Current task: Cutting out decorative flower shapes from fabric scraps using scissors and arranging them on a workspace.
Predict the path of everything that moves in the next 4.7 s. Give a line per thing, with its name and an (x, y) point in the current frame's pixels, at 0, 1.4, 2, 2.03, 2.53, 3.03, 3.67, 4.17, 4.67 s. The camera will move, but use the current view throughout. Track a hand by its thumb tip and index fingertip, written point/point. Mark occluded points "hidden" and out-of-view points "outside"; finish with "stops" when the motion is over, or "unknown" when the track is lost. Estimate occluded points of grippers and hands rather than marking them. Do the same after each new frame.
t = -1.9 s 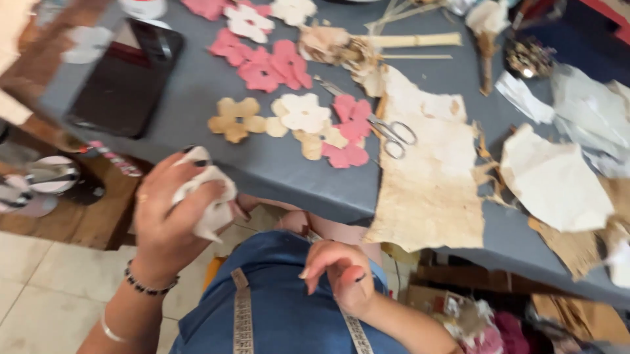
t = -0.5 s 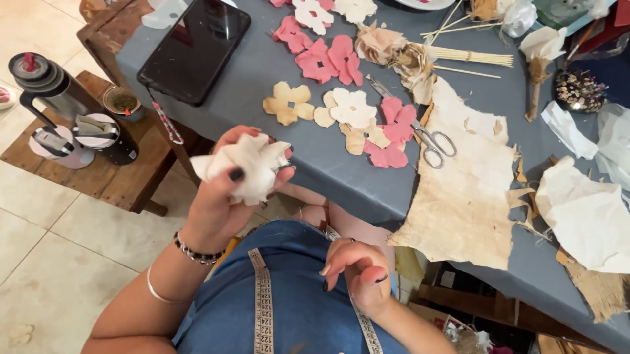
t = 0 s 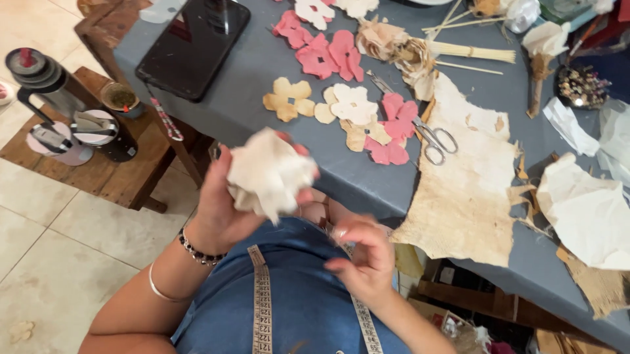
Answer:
white cloth napkin: (271, 175) (366, 206) (332, 275) (328, 266) (293, 246) (117, 172) (127, 233) stops
snack bar in red wrapper: hidden hidden hidden hidden outside outside hidden hidden (382, 249)
left hand: (229, 152)/(288, 140) (321, 189)/(366, 225) (326, 260)/(331, 259) (328, 254)/(330, 248) (271, 254)/(290, 225) (112, 186)/(108, 165) outside/(8, 157) (162, 237)/(174, 219) (345, 273)/(326, 247)
right hand: (336, 257)/(343, 239) (451, 208)/(470, 182) (338, 295)/(349, 258) (337, 293)/(346, 261) (298, 242)/(290, 231) (336, 244)/(330, 231) (326, 238)/(316, 227) (346, 257)/(337, 242) (403, 254)/(401, 237)

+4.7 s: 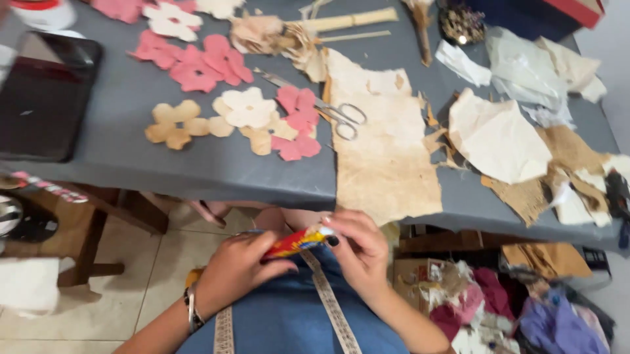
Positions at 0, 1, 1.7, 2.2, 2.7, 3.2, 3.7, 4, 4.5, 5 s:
snack bar in red wrapper: (295, 243) (209, 284) (274, 244) (276, 245) (266, 249) (278, 261) (275, 288) (239, 272) (196, 239) (61, 240)
left hand: (296, 270)/(269, 252) (251, 232)/(258, 237) (288, 259)/(294, 243) (281, 253)/(290, 252) (271, 267)/(281, 255) (278, 277)/(281, 255) outside outside/(327, 342) (212, 245)/(221, 226) (60, 254)/(47, 237)
right hand: (333, 236)/(326, 220) (271, 277)/(275, 269) (306, 243)/(312, 244) (302, 252)/(306, 260) (278, 268)/(277, 267) (284, 294)/(280, 291) (345, 298)/(340, 280) (330, 287)/(327, 277) (331, 259)/(333, 260) (351, 247)/(349, 243)

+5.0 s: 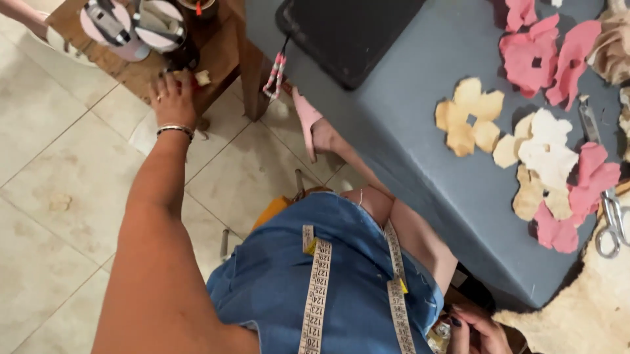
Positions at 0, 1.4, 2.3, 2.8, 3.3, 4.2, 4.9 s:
snack bar in red wrapper: (192, 81) hidden (203, 101) stops
metal scissors: (607, 197) (609, 203) outside outside outside outside outside
large stained beige fabric piece: (596, 310) (596, 310) (596, 310) (596, 310) (596, 310) outside (624, 351)
left hand: (186, 94)/(184, 71) (607, 209)/(594, 233) outside outside (497, 348)/(499, 336) outside outside
right hand: (458, 316)/(455, 306) outside outside outside outside outside outside

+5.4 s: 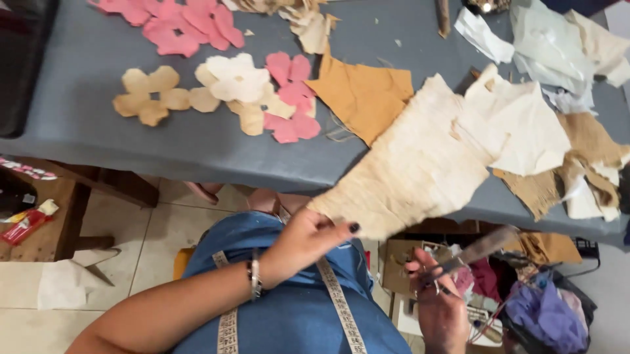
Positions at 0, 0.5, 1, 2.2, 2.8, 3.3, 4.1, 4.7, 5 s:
metal scissors: (458, 262) (453, 247) (447, 237) (438, 236) (436, 241) (435, 245) (429, 243) stops
large stained beige fabric piece: (413, 162) (392, 160) stops
white fabric flower: (237, 78) (237, 78) (240, 69) (247, 34) stops
pale beige fabric flower: (205, 93) (205, 93) (205, 93) (205, 93) (220, 87) (221, 63) (237, 49) stops
left hand: (357, 231)/(362, 208) (323, 189)/(298, 121) (236, 108)/(257, 77) (145, 96)/(147, 60) (198, 84)/(166, 76) (206, 34)/(218, 46) (194, 1)/outside (167, 5)/outside (236, 51)/(234, 24)
right hand: (426, 294)/(419, 255) (433, 283)/(418, 269) (445, 276)/(410, 245) (431, 273)/(403, 245) (433, 274)/(404, 247) (431, 277)/(405, 250) (426, 275)/(398, 250) (421, 274)/(393, 251) (422, 274)/(393, 254)

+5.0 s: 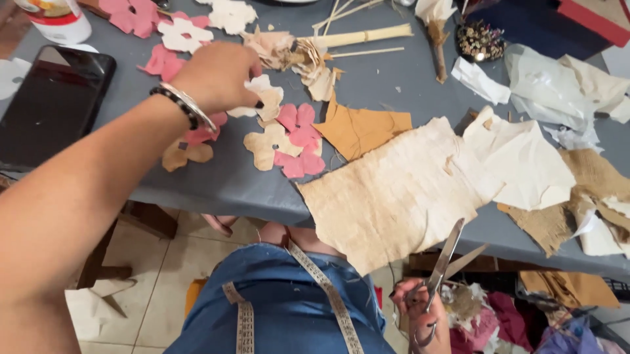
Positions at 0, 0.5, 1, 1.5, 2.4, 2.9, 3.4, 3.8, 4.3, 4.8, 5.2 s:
metal scissors: (438, 275) (436, 276) (435, 274) (447, 266) (421, 263) (422, 262) (415, 288) (392, 303) (453, 325) (413, 244) (425, 273)
large stained beige fabric piece: (394, 195) (394, 195) (394, 195) (394, 195) (394, 195) (394, 193) (383, 193) stops
white fabric flower: (258, 90) (260, 77) (239, 78) (203, 68) (394, 245) (377, 252) (370, 243) stops
left hand: (255, 99)/(255, 77) (235, 63)/(257, 60) (227, 67)/(221, 69) (194, 28)/(195, 40) (366, 247)/(380, 240) (347, 284)/(336, 264) (370, 256)/(363, 222) (376, 265)/(368, 233) (370, 263)/(370, 257) (369, 269)/(366, 245) (375, 262)/(368, 233)
right hand: (432, 307)/(402, 287) (429, 310)/(402, 285) (431, 305)/(403, 284) (441, 304)/(413, 279) (402, 287)/(389, 273) (383, 270)/(387, 283) (407, 342)/(390, 305) (391, 353)/(391, 336) (438, 353)/(437, 343) (384, 256)/(393, 251) (404, 315)/(407, 287)

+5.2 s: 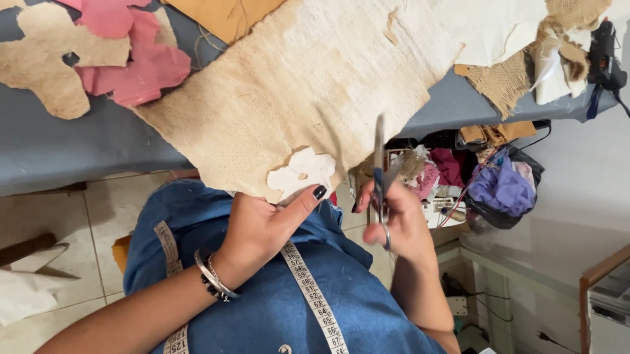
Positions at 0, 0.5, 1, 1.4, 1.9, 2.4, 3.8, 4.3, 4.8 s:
metal scissors: (380, 182) (338, 211) (335, 207) (335, 210) (333, 211) (332, 211) (341, 213) (344, 223) (333, 211)
large stained beige fabric piece: (305, 93) (305, 95) (301, 94) (295, 96) (294, 97) (299, 96) (307, 94) (297, 94) (278, 98)
white fabric flower: (302, 175) (302, 174) (302, 178) (300, 180) (296, 181) (295, 184) (310, 184) (295, 183) (275, 190)
left hand: (317, 193)/(302, 153) (320, 189)/(296, 142) (316, 189)/(317, 168) (314, 193)/(317, 168) (311, 192)/(314, 171) (315, 192)/(313, 168) (327, 182)/(331, 173) (309, 179)/(316, 166) (288, 189)/(288, 169)
right hand: (361, 240)/(361, 200) (343, 268)/(330, 243) (335, 254)/(328, 240) (329, 250)/(334, 244) (327, 254)/(337, 247) (320, 252)/(339, 249) (343, 260)/(323, 248) (346, 259)/(333, 253) (335, 261)/(334, 243)

